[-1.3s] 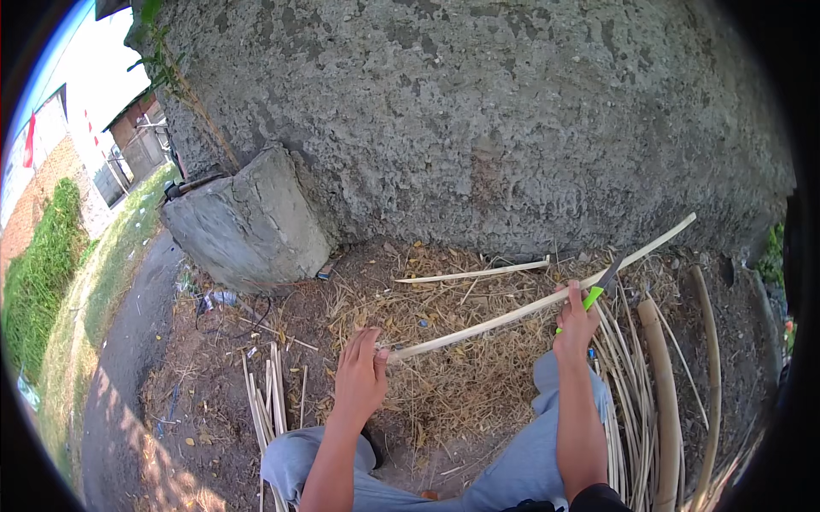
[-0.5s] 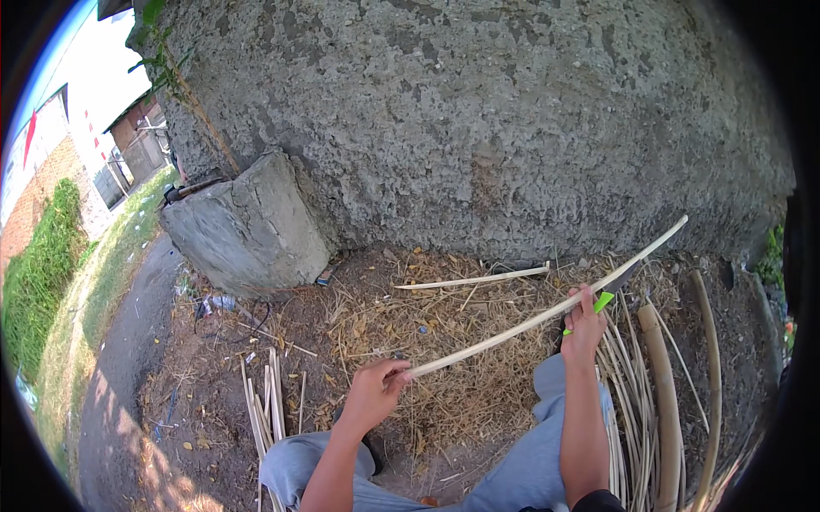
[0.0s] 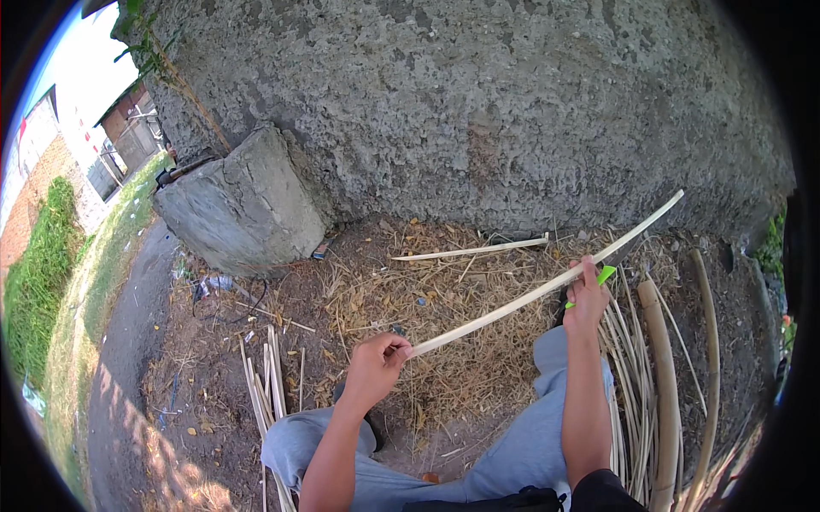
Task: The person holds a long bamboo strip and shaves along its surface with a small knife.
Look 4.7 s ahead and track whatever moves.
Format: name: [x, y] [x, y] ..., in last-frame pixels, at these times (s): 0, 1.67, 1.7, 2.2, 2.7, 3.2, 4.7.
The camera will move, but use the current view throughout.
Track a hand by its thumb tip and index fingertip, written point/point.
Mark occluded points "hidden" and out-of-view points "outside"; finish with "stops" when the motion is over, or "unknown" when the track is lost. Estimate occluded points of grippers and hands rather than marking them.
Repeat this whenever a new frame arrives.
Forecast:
long pale bamboo strip: [548, 287] [476, 229] [474, 230] [472, 276] [480, 280] [480, 276] [474, 274]
small knife with green handle: [606, 273] [457, 349] [457, 348] [459, 361] [459, 369] [461, 370] [494, 362]
left hand: [408, 352]/[406, 348] [417, 369]/[431, 366] [417, 371]/[431, 368] [423, 410]/[435, 397] [433, 412]/[447, 396] [432, 409]/[446, 402] [417, 410]/[424, 384]
right hand: [590, 258]/[582, 261] [462, 358]/[462, 346] [463, 357]/[463, 345] [468, 370]/[470, 359] [464, 381]/[465, 367] [465, 380]/[468, 366] [498, 371]/[500, 360]

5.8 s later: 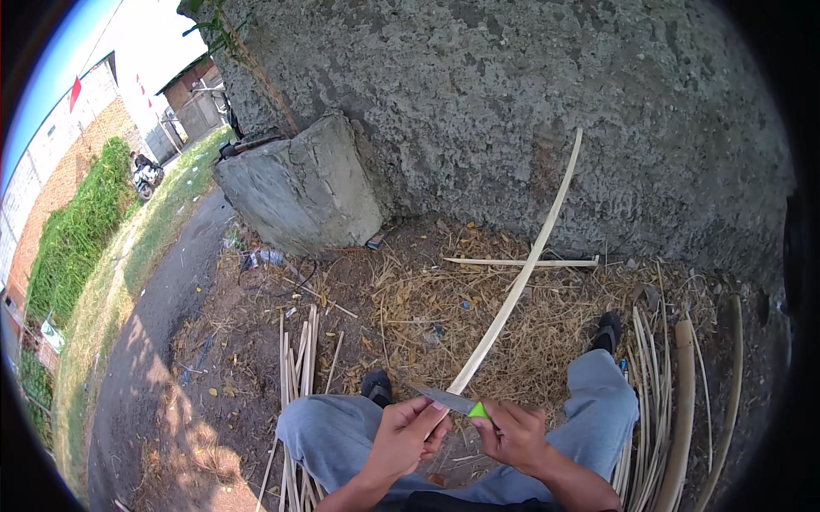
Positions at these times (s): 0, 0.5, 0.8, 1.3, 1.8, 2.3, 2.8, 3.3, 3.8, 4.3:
small knife with green handle: [474, 410] [483, 398] [466, 403] [464, 393] [509, 336] [474, 378] [482, 356] [528, 296] [501, 318] [539, 259]
left hand: [441, 403]/[446, 419] [440, 402]/[456, 403] [434, 399]/[444, 415] [432, 397]/[447, 399] [431, 401]/[445, 400] [431, 398]/[443, 397] [427, 395]/[439, 396] [428, 395]/[439, 395] [420, 395]/[429, 390] [426, 401]/[431, 399]
right hand: [472, 420]/[481, 404] [482, 407]/[493, 391] [464, 414]/[477, 400] [468, 400]/[480, 389] [503, 352]/[514, 345] [475, 387]/[485, 378] [484, 364]/[492, 359] [518, 314]/[526, 308] [510, 314]/[516, 310] [529, 278]/[535, 274]

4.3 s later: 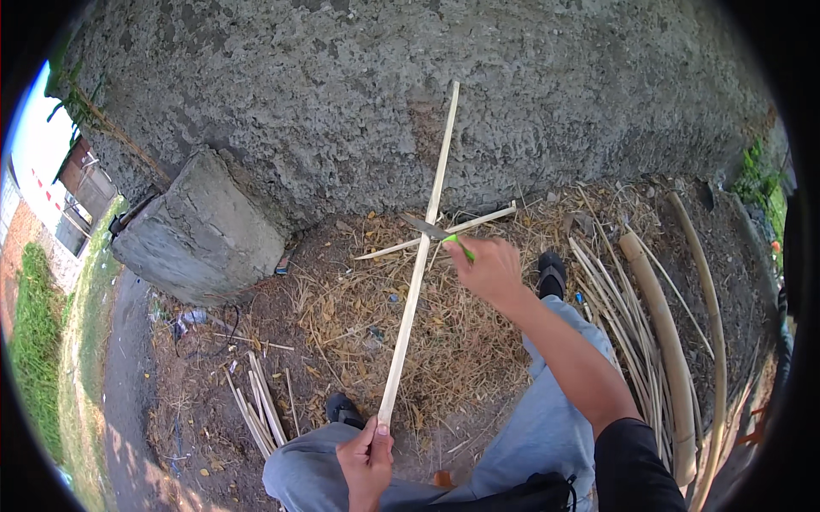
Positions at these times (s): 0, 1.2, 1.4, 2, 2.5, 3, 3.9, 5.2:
small knife with green handle: [446, 237] [412, 409] [429, 336] [444, 306] [443, 287] [442, 252] [440, 238] [423, 360]
right hand: [441, 260]/[448, 253] [417, 419]/[423, 402] [425, 352]/[437, 341] [443, 318]/[450, 311] [445, 295]/[453, 292] [447, 251]/[452, 248] [442, 246]/[448, 240] [423, 377]/[431, 361]

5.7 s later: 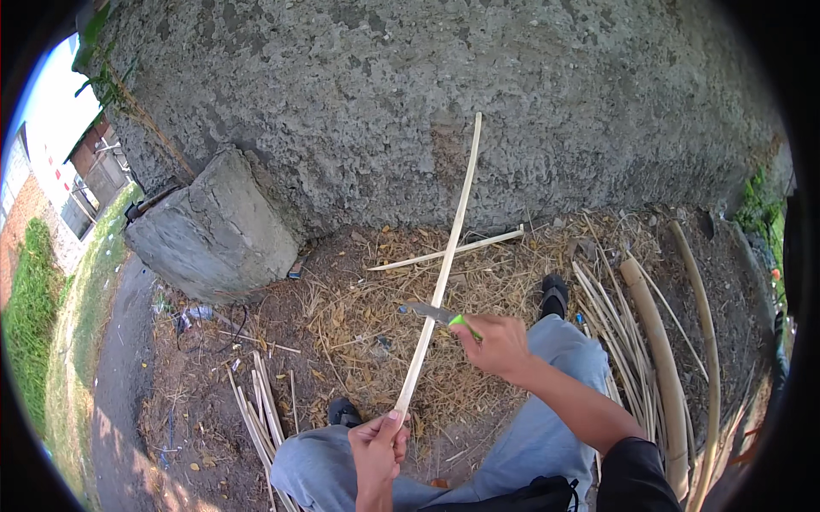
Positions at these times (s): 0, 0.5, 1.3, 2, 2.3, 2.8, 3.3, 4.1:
small knife with green handle: [454, 320] [442, 317] [426, 364] [449, 346] [456, 310] [476, 252] [475, 248] [433, 401]
right hand: [450, 341]/[454, 337] [449, 322]/[455, 316] [430, 376]/[441, 364] [456, 343]/[463, 341] [457, 318]/[462, 311] [474, 267]/[480, 269] [472, 265]/[478, 266] [436, 413]/[442, 401]

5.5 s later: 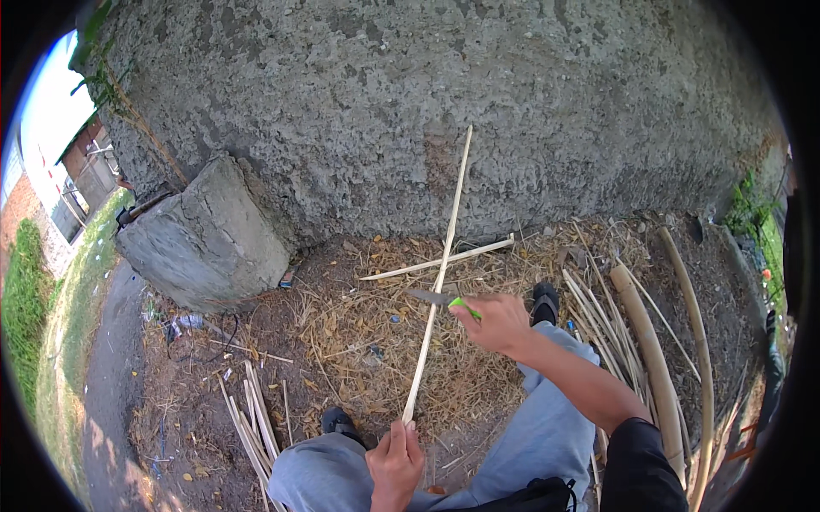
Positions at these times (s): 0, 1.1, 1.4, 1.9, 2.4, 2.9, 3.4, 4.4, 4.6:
long pale bamboo strip: [439, 280] [440, 279] [452, 261] [507, 282] [458, 291] [437, 333] [440, 337] [426, 338] [425, 329]
small knife with green handle: [454, 302] [498, 271] [492, 272] [523, 276] [461, 315] [511, 291] [501, 304] [441, 352] [442, 341]
left hand: [409, 425]/[405, 424] [392, 424]/[403, 424] [389, 426]/[400, 430] [365, 386]/[352, 355] [403, 347]/[400, 330] [373, 378]/[371, 364] [404, 371]/[394, 348] [401, 364]/[393, 367] [399, 353]/[393, 368]
right hand: [458, 302]/[462, 300] [487, 275]/[476, 291] [482, 277]/[468, 283] [501, 275]/[491, 276] [451, 321]/[442, 316] [489, 298]/[479, 296] [476, 310]/[471, 321] [447, 358]/[448, 345] [447, 349]/[451, 337]

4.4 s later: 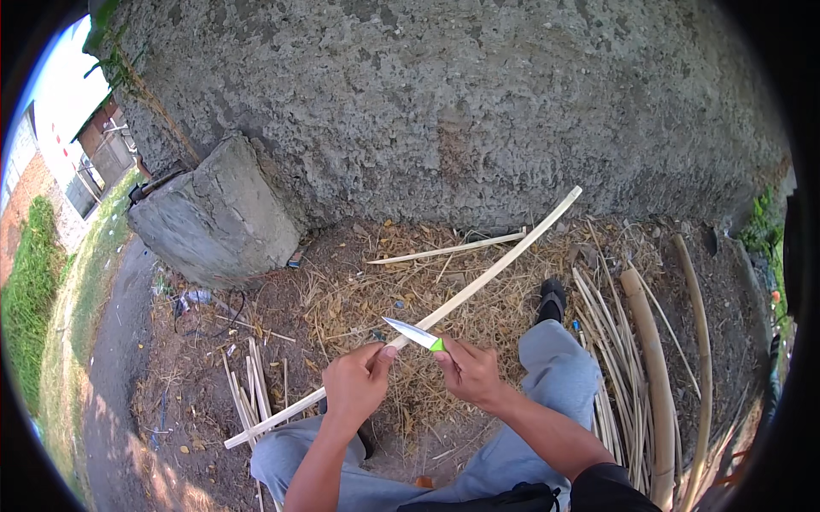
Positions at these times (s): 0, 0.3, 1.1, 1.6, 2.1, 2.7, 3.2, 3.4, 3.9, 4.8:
long pale bamboo strip: [420, 328] [420, 319] [388, 358] [364, 355] [385, 347] [367, 325] [296, 362] [313, 336] [339, 327] [340, 318]
small knife with green handle: [434, 343] [436, 332] [535, 260] [438, 328] [411, 354] [416, 351] [501, 289] [524, 284] [548, 283] [647, 319]
left hand: [393, 351]/[385, 354] [391, 341]/[386, 356] [329, 388]/[325, 401] [347, 374]/[332, 381] [360, 369]/[355, 368] [341, 365]/[334, 360] [298, 375]/[294, 367] [318, 345]/[315, 334] [383, 313]/[378, 302] [355, 320]/[347, 307]
right hand: [440, 350]/[442, 337] [441, 340]/[445, 329] [534, 267]/[536, 267] [444, 337]/[445, 338] [411, 362]/[416, 353] [416, 361]/[422, 351] [482, 302]/[487, 302] [502, 296]/[505, 297] [535, 285]/[531, 304] [625, 312]/[616, 322]

